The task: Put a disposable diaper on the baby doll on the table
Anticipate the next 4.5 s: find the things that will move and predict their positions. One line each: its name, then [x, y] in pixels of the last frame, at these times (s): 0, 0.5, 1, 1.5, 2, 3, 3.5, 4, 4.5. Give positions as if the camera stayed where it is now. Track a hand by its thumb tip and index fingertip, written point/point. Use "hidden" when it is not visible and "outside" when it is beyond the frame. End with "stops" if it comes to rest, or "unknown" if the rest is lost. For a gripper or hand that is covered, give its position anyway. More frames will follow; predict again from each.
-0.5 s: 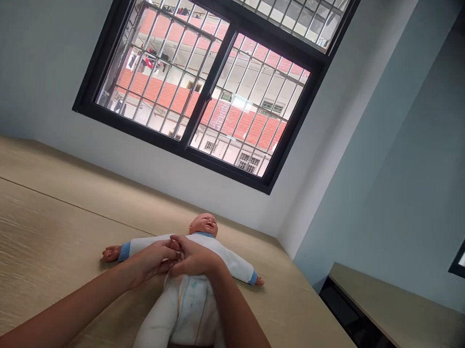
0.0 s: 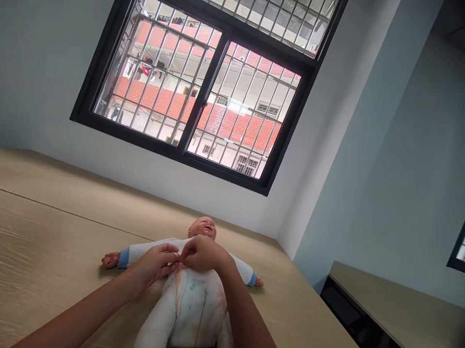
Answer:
right hand: [188, 262]/[182, 264] [180, 259]/[182, 262] [193, 256]/[191, 253] [218, 245]/[218, 245] [212, 267]/[221, 277] [221, 268]/[226, 279] stops

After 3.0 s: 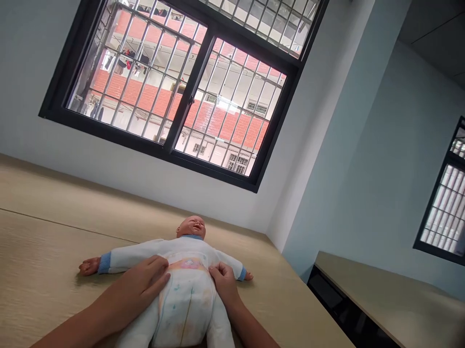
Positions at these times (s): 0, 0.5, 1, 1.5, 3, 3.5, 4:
white patterned disposable diaper: [187, 300] [187, 300] [188, 299] [189, 299] [180, 291] stops
left hand: [172, 270]/[171, 276] [169, 269]/[177, 261] [168, 271]/[177, 259] [169, 271]/[175, 265] [163, 269]/[158, 263] [166, 255]/[164, 260] [154, 283]/[152, 286]
right hand: [210, 265]/[215, 275] [210, 264]/[216, 276] [210, 265]/[217, 276] [210, 265]/[217, 276] [204, 268]/[211, 269] stops

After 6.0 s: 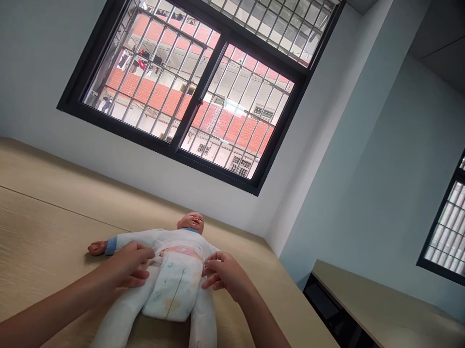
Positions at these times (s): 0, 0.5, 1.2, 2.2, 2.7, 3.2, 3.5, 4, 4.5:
left hand: [156, 250]/[148, 250] [162, 243]/[158, 248] [163, 244]/[162, 248] [162, 252]/[158, 247] unknown
right hand: [204, 264]/[207, 263] [202, 264]/[204, 263] [204, 260]/[207, 259] [206, 262]/[209, 263] [197, 266]/[200, 267] [188, 282]/[199, 273] stops

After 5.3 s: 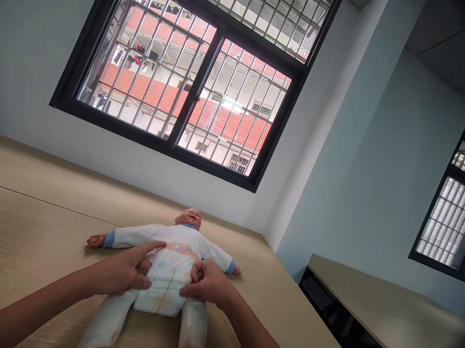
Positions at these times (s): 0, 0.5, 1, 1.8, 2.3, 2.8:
left hand: [148, 278]/[164, 243] [157, 255]/[157, 248] unknown
right hand: [180, 296]/[197, 280] [189, 273]/[199, 265] [191, 273]/[193, 275] [193, 249]/[194, 255] [192, 250]/[194, 254] [197, 250]/[197, 254]

